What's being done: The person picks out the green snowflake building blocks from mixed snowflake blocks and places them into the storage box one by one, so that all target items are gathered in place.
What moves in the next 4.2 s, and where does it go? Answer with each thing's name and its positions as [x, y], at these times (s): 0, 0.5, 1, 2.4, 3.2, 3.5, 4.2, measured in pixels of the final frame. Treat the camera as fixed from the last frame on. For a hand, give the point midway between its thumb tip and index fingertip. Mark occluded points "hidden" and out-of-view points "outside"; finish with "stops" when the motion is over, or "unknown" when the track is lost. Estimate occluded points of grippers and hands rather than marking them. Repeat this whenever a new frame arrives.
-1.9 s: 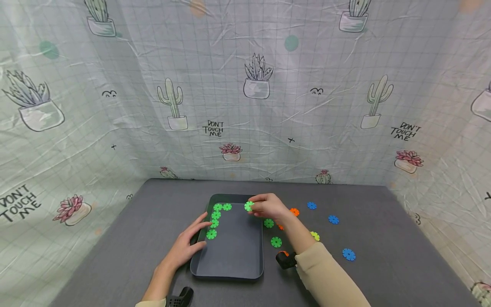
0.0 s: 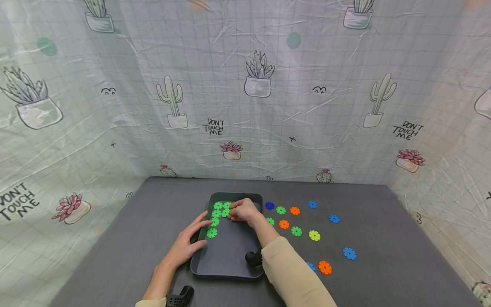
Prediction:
right hand: [228, 211] [232, 206] [235, 196] [286, 213] [295, 224] [295, 228] [295, 233]

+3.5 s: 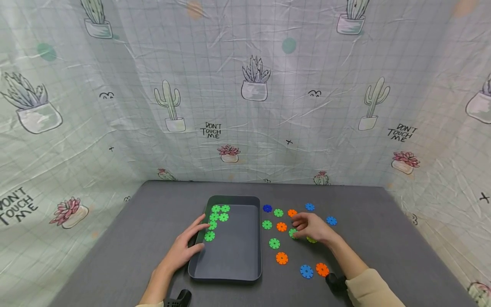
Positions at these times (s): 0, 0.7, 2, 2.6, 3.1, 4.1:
green snowflake block: [293, 233] [294, 233] [281, 219] [254, 212] [237, 210] [223, 222]
right hand: [292, 230] [292, 235] [278, 219] [252, 210] [236, 208] [222, 222]

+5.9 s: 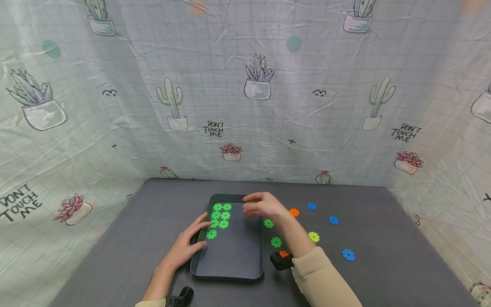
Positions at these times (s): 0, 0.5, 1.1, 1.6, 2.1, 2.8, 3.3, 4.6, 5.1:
green snowflake block: [276, 242] [276, 242] [276, 242] [276, 242] [276, 242] [274, 243] [276, 242] [246, 211] [228, 214]
right hand: [243, 204] [261, 206] [272, 226] [274, 236] [275, 241] [272, 243] [274, 245] [244, 210] [228, 212]

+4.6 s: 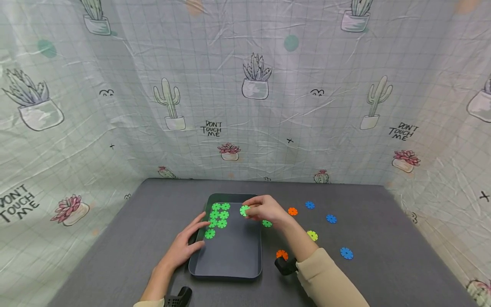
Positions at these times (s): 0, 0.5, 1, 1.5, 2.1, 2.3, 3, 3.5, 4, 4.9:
green snowflake block: [245, 211] [227, 213] [222, 221] [223, 231] [221, 232] stops
right hand: [243, 210] [226, 212] [220, 220] [221, 230] [222, 230] [222, 230] [228, 217] [247, 202] [265, 202] [266, 219]

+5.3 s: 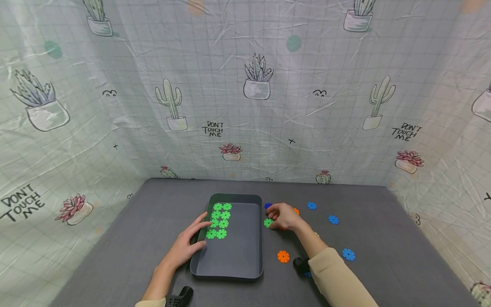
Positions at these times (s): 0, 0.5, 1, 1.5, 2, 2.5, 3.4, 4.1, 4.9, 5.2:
green snowflake block: [269, 223] [269, 222] [271, 219] [267, 208] [244, 211] [226, 214] [216, 228] [210, 245] stops
right hand: [268, 222] [268, 224] [271, 219] [266, 207] [244, 209] [226, 214] [216, 228] [211, 241] [214, 232] [221, 222]

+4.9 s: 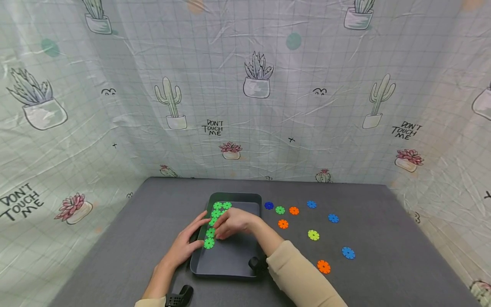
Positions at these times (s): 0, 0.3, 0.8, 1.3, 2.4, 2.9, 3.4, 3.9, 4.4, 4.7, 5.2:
right hand: [214, 231] [221, 221] [242, 203] [262, 196] [278, 200] [277, 202] [277, 207] [277, 208] [277, 211] [279, 210] [273, 206]

